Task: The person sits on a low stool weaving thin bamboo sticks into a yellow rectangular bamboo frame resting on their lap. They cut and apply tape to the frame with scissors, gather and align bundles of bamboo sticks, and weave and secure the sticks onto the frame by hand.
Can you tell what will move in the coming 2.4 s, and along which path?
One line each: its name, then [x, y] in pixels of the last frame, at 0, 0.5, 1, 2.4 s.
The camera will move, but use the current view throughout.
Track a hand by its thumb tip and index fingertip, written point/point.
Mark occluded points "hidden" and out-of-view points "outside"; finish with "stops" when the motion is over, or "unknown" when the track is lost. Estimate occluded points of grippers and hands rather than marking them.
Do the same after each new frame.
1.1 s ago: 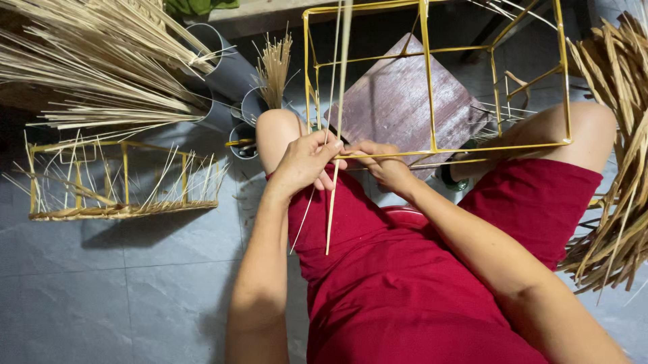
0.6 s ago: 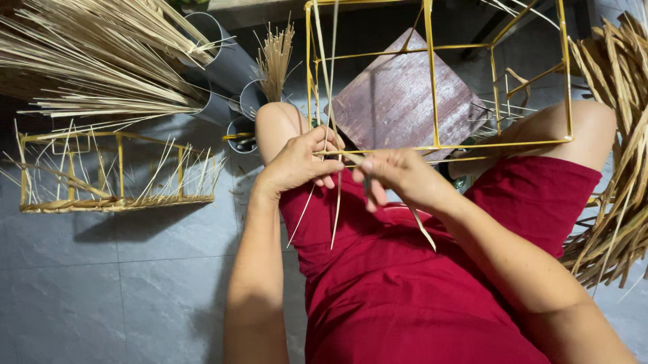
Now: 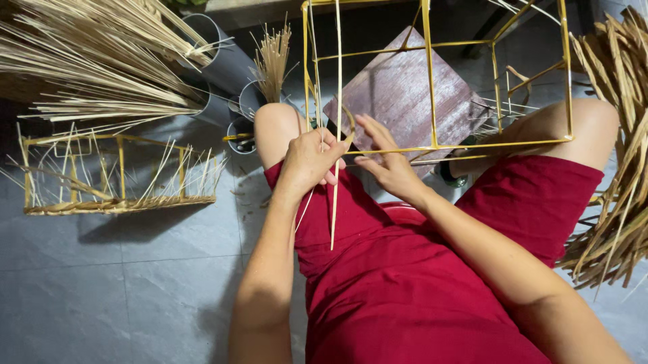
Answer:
yellow rectangular frame: [435, 81] [434, 81] [434, 83] [422, 81]
long bamboo stick: [339, 121] [342, 123] [341, 124] [321, 99]
flat tan binding strip: [349, 131] [366, 162] [372, 158] hidden
left hand: [346, 143]/[338, 152] [327, 142]/[327, 133] [336, 184]/[336, 185] [337, 149]/[337, 152]
right hand: [361, 161]/[359, 128] [381, 171]/[379, 182] [386, 160]/[377, 168] [490, 113]/[475, 107]

